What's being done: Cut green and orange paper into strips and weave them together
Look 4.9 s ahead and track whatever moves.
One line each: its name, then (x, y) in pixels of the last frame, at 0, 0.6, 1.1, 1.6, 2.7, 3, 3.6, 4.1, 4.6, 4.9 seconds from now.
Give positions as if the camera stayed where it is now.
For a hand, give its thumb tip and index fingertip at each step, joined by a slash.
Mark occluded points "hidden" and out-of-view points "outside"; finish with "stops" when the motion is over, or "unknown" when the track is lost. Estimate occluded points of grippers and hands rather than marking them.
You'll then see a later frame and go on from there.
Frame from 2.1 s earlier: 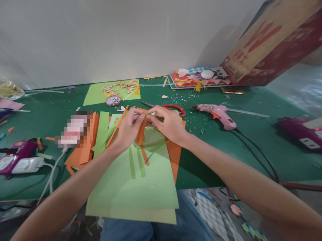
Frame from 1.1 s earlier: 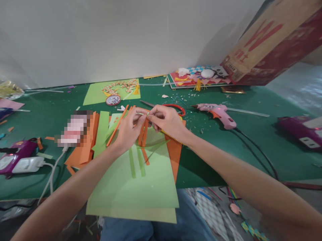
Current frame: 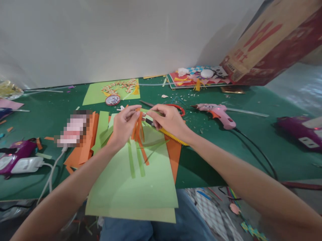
woven bunch of orange and green paper strips: (138, 120) (131, 113) (127, 113) (125, 111) (136, 120) (137, 120) (136, 115) (135, 112) (137, 112) (140, 115)
folded orange paper strip: (142, 135) (142, 135) (142, 135) (139, 134) (160, 98) (163, 99) (167, 95) (162, 102) (155, 110) (151, 114)
left hand: (142, 111)/(143, 108) (129, 102)/(128, 105) (124, 101)/(124, 106) (123, 100)/(123, 104) (139, 109)/(139, 111) (141, 110)/(140, 112) (138, 107)/(136, 109) (137, 106)/(133, 107) (139, 106)/(135, 106) (140, 107)/(138, 109)
right hand: (147, 112)/(149, 118) (147, 116)/(148, 120) (138, 131)/(134, 132) (142, 129)/(135, 129) (163, 105)/(161, 95) (165, 106)/(161, 96) (165, 93)/(166, 98) (159, 101)/(160, 103) (150, 112)/(155, 116) (146, 116)/(152, 121)

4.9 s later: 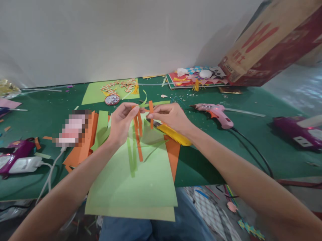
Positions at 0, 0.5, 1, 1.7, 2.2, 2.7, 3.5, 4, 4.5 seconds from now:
woven bunch of orange and green paper strips: (139, 114) (142, 118) (143, 119) (142, 117) (143, 117) (143, 118) (143, 117) (145, 118) (146, 118)
folded orange paper strip: (151, 113) (149, 119) (149, 122) (146, 122) (147, 123) (147, 124) (147, 124) (152, 125) (153, 123)
left hand: (140, 107)/(137, 108) (143, 109)/(141, 111) (147, 112)/(144, 113) (144, 110)/(139, 113) (145, 110)/(143, 111) (146, 112)/(144, 113) stops
right hand: (146, 116)/(152, 120) (143, 120)/(149, 124) (140, 122)/(150, 126) (143, 119)/(146, 122) (144, 118)/(148, 125) (145, 120)/(151, 127) (140, 120)/(146, 121) (140, 118)/(151, 120) (143, 118)/(150, 124)

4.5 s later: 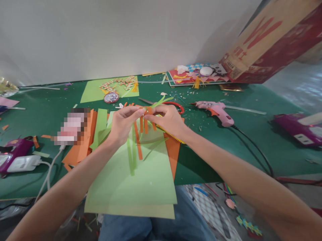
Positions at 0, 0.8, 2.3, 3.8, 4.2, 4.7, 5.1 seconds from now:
woven bunch of orange and green paper strips: (145, 116) (145, 115) (146, 118) (156, 106) (156, 106) (137, 97) (134, 98)
left hand: (146, 109)/(143, 111) (146, 109)/(144, 112) (147, 110)/(146, 114) (157, 113)/(149, 126) (155, 112)/(149, 123) (132, 98)/(132, 111) (130, 97)/(130, 109)
right hand: (142, 116)/(149, 122) (140, 114)/(162, 122) (139, 118)/(146, 128) (146, 111)/(148, 116) (149, 108)/(151, 114) (143, 126)/(144, 125) (156, 151)/(156, 152)

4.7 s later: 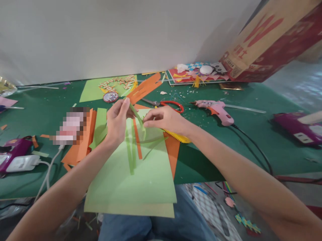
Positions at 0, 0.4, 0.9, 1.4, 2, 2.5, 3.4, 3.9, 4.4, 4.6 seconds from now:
woven bunch of orange and green paper strips: (136, 96) (133, 97) (143, 106) (147, 115) stops
folded green paper strip: (153, 141) (153, 141) (156, 131) (163, 100) (165, 100) (164, 107) stops
left hand: (131, 97)/(131, 110) (129, 96)/(130, 108) (139, 103)/(139, 113) (145, 114)/(144, 122) (145, 115)/(146, 123) (145, 117)/(148, 120) (142, 116)/(148, 115) stops
right hand: (142, 125)/(144, 124) (155, 151)/(155, 151) (164, 133)/(165, 133) (163, 101)/(163, 104) (166, 101)/(162, 104) (163, 108)/(161, 112) (166, 108)/(162, 113) stops

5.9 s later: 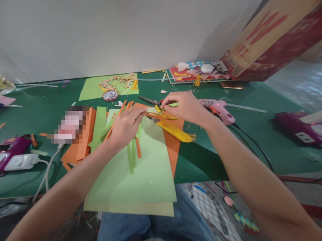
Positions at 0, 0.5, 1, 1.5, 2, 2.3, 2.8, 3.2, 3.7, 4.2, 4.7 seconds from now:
woven bunch of orange and green paper strips: (148, 114) (148, 114) (149, 115) (150, 116) (155, 115) (155, 118) (156, 119) (153, 118) (151, 115) stops
folded green paper strip: (163, 106) (162, 107) (160, 107) (160, 108) (154, 102) (152, 105) (158, 105) (164, 97) stops
left hand: (142, 113)/(147, 112) (143, 113)/(148, 112) (145, 113)/(148, 115) (148, 114)/(150, 119) (152, 113)/(150, 117) (152, 116)/(150, 120) (154, 117)/(152, 122) (152, 117)/(149, 120) (148, 112)/(148, 116) stops
right hand: (166, 107)/(162, 111) (165, 108)/(159, 112) (161, 108)/(157, 112) (155, 111)/(152, 110) (155, 103)/(156, 96) (154, 104)/(154, 92) (156, 108)/(153, 91) (161, 105)/(158, 79) (162, 101)/(160, 76) (160, 105)/(156, 81) (161, 104)/(156, 81)

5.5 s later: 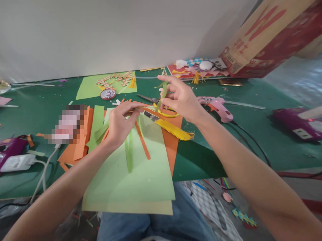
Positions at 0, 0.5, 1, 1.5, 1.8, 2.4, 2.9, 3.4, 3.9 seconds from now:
woven bunch of orange and green paper strips: (145, 109) (148, 110) (147, 110) (148, 111) stops
left hand: (141, 110)/(145, 107) (145, 111)/(148, 109) (143, 109)/(145, 107) (143, 110)/(146, 109) (144, 111)/(147, 110) (144, 110)/(145, 108) (144, 108)/(143, 109) (150, 113)/(148, 111) (148, 108)/(149, 111)
right hand: (158, 101)/(155, 78) (158, 102)/(153, 79) (158, 104)/(152, 81) (160, 102)/(154, 80) (158, 104)/(152, 83) (160, 104)/(151, 86) (159, 101)/(153, 83) (161, 102)/(153, 85) (159, 106)/(150, 85)

